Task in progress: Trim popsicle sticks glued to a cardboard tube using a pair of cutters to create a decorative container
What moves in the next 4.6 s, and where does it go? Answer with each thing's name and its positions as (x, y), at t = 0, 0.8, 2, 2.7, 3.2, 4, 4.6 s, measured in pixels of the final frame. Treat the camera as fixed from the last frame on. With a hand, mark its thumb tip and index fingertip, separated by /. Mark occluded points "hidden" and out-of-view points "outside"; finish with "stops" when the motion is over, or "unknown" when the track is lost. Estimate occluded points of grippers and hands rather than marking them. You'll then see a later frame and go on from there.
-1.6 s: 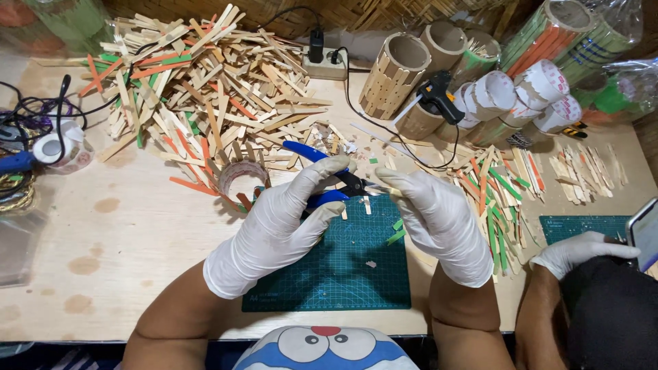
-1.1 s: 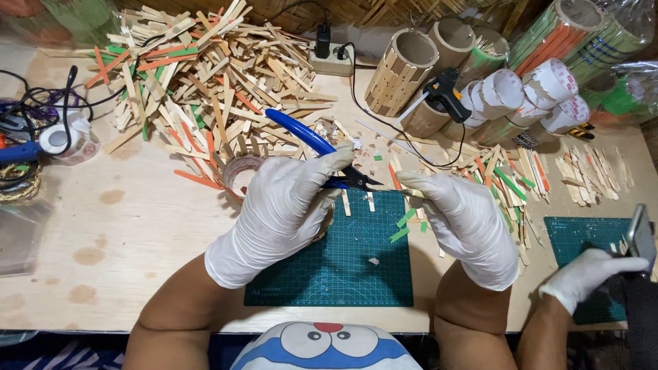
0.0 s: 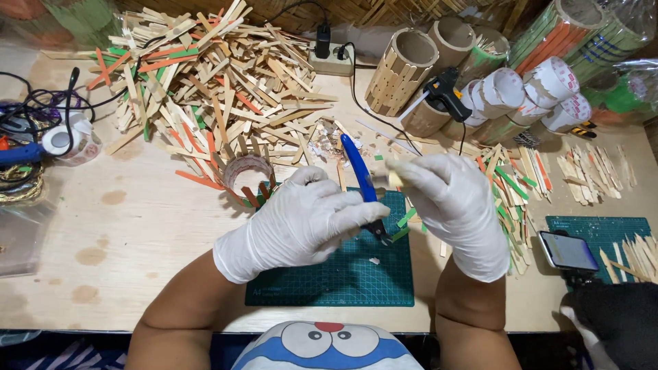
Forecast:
blue-handled flush cutters: (365, 195) (345, 202) (353, 201) (320, 148) (363, 203) (367, 228) (368, 229)
pale yellow utility knife: (396, 180) (381, 185) (397, 166) (390, 204) (410, 178) (399, 176) (395, 179)
left hand: (357, 225)/(388, 210) (351, 210)/(361, 209) (355, 209)/(370, 213) (318, 152)/(335, 130) (353, 192)/(378, 183) (360, 209)/(388, 210) (361, 207)/(386, 210)
right hand: (411, 168)/(397, 156) (386, 191)/(374, 169) (394, 171)/(382, 145) (399, 209)/(369, 200) (412, 185)/(393, 166) (404, 174)/(385, 165) (402, 178)/(383, 168)

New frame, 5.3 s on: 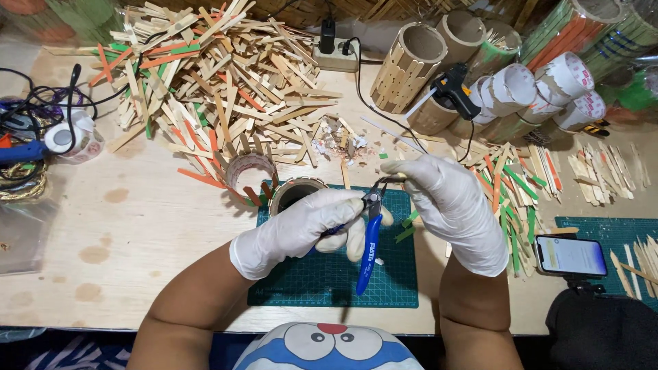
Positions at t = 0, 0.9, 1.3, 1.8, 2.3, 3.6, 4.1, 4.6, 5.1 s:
blue-handled flush cutters: (368, 226) (368, 225) (367, 226) (369, 228) (368, 229) (367, 229) (366, 231) (365, 199) (357, 167)
pale yellow utility knife: (399, 178) (399, 175) (396, 180) (414, 170) (409, 178) (403, 181) (402, 179) (432, 169) (410, 188)
left hand: (361, 205)/(381, 217) (360, 204)/(380, 217) (359, 204)/(384, 211) (361, 209)/(380, 223) (361, 209)/(381, 222) (358, 208)/(383, 218) (359, 209)/(384, 219) (356, 199)/(378, 184) (354, 194)/(373, 151)
right hand: (406, 174)/(383, 168) (404, 171)/(383, 168) (402, 173)/(383, 166) (419, 172)/(400, 163) (409, 178)/(395, 171) (405, 176)/(391, 169) (406, 176)/(388, 173) (426, 168)/(413, 155) (414, 193)/(401, 177)

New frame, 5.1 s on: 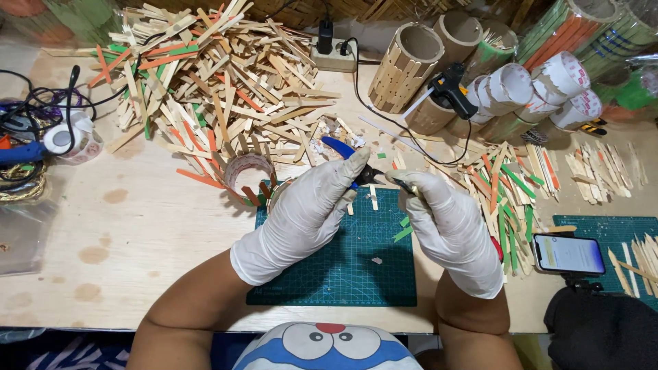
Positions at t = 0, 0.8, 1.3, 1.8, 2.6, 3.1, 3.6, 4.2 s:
blue-handled flush cutters: (355, 166) (339, 168) (339, 172) (343, 159) (370, 295) (406, 270) (404, 250) (394, 232)
pale yellow utility knife: (408, 187) (403, 183) (401, 184) (463, 223) (442, 216) stops
cardboard tube clad in green, orange and plain stick pieces: (282, 195) (282, 195) (282, 195) (282, 195) (282, 195) (282, 195) (300, 219) (302, 200)
left hand: (352, 193)/(371, 150) (348, 188)/(362, 143) (347, 185)/(356, 139) (335, 160)/(346, 131) (389, 285)/(403, 277) (311, 292)/(316, 260) (308, 259)/(302, 227) (305, 238)/(300, 221)
right hand: (412, 192)/(399, 176) (406, 187)/(392, 174) (409, 187)/(394, 171) (452, 202)/(452, 189) (400, 266)/(372, 253) (457, 267)/(439, 251) (434, 244)/(429, 228) (399, 228)/(398, 200)

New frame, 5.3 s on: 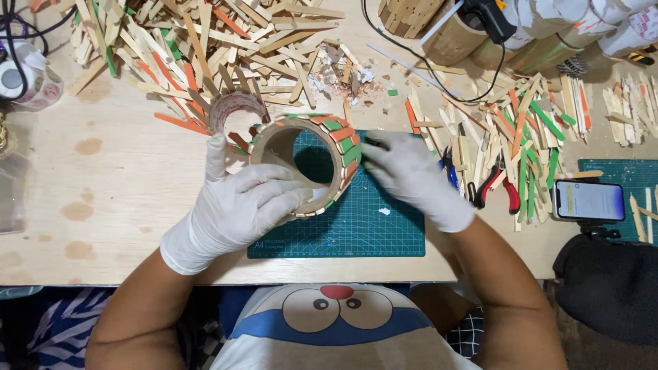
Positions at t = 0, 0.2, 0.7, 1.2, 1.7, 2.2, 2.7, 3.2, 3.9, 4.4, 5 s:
cardboard tube clad in green, orange and plain stick pieces: (303, 164) (315, 171) (328, 183) (334, 179) (332, 178) (329, 179) (326, 181) (326, 181) (321, 179) (325, 177) (333, 187)
long plain popsicle stick: (349, 115) (351, 114) (432, 107) hidden hidden hidden hidden hidden hidden hidden hidden
short pale popsicle stick piece: (381, 144) (381, 144) (381, 144) (385, 148) (421, 123) (418, 129) stops
left hand: (295, 206)/(306, 191) (301, 210)/(313, 197) (319, 214)/(319, 204) (327, 204)/(326, 192) (325, 201)/(324, 185) (327, 213)/(325, 196) (325, 201)/(326, 191) (325, 210)/(324, 192) (326, 201)/(322, 191) (326, 200)/(319, 193) (336, 219)/(332, 212)
right hand: (369, 162)/(362, 150) (358, 154)/(353, 140) (441, 142)/(437, 129) (381, 161)/(370, 136) (423, 146)/(419, 127) (347, 169)/(340, 158) (316, 169)/(317, 164) (314, 174)/(320, 161) (310, 171)/(311, 167) (345, 162)/(341, 153) (374, 189)/(354, 161)

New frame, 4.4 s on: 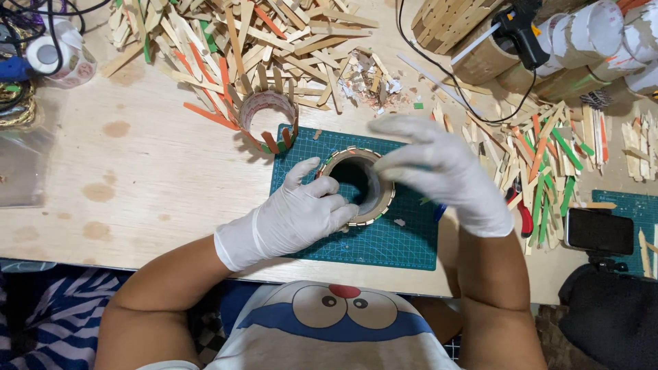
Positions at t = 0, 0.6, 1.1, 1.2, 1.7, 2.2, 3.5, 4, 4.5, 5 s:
pale yellow utility knife: (487, 186) (487, 186) (487, 186) (487, 186) (487, 186) (484, 183) (403, 157) (397, 160) (404, 147) (385, 152)
cardboard tube clad in green, orange and plain stick pieces: (356, 186) (364, 200) (363, 198) (365, 196) (364, 203) (363, 203) (357, 197) stops
left hand: (350, 208)/(343, 201) (359, 228)/(355, 221) (360, 242)/(368, 181) (361, 242)/(363, 173) (350, 249)/(349, 168) (353, 247)/(349, 162) (343, 241)/(348, 143) (342, 243)/(346, 143) stops
right hand: (377, 174)/(374, 165) (402, 203)/(382, 173) (401, 213)/(378, 182) (407, 218)/(382, 179) (478, 191)/(468, 152) (482, 188)/(479, 138) (417, 173)/(391, 155) (417, 184)/(388, 163) (415, 166)/(403, 147) (411, 165)/(388, 153)

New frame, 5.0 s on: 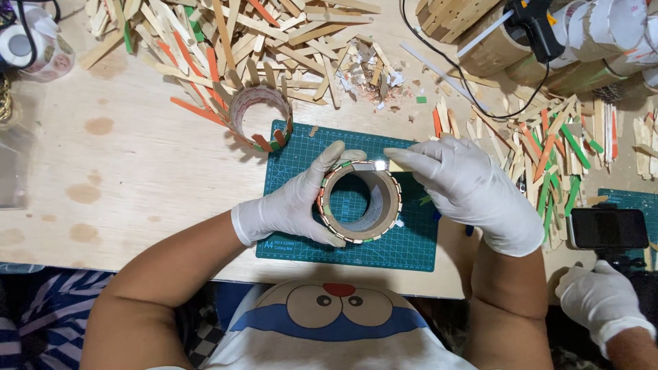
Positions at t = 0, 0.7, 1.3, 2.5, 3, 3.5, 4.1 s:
pale yellow utility knife: (392, 165) (392, 181) (389, 182) (375, 179) (381, 174) (396, 164) (389, 155)
cardboard tube clad in green, orange and plain stick pieces: (359, 202) (361, 192) (364, 195) (361, 192) (362, 192) (363, 192) (357, 182)
left hand: (342, 249)/(343, 140) (354, 238)/(329, 143) (357, 242)/(334, 151) (357, 243)/(335, 148) (357, 241)/(337, 148) (356, 240)/(332, 146) (364, 224)/(326, 148)
right hand: (417, 167)/(393, 154) (432, 202)/(379, 164) (421, 198)/(380, 165) (414, 198)/(375, 164) (411, 199)/(374, 164) (425, 192)/(392, 159) (409, 188)/(380, 152)

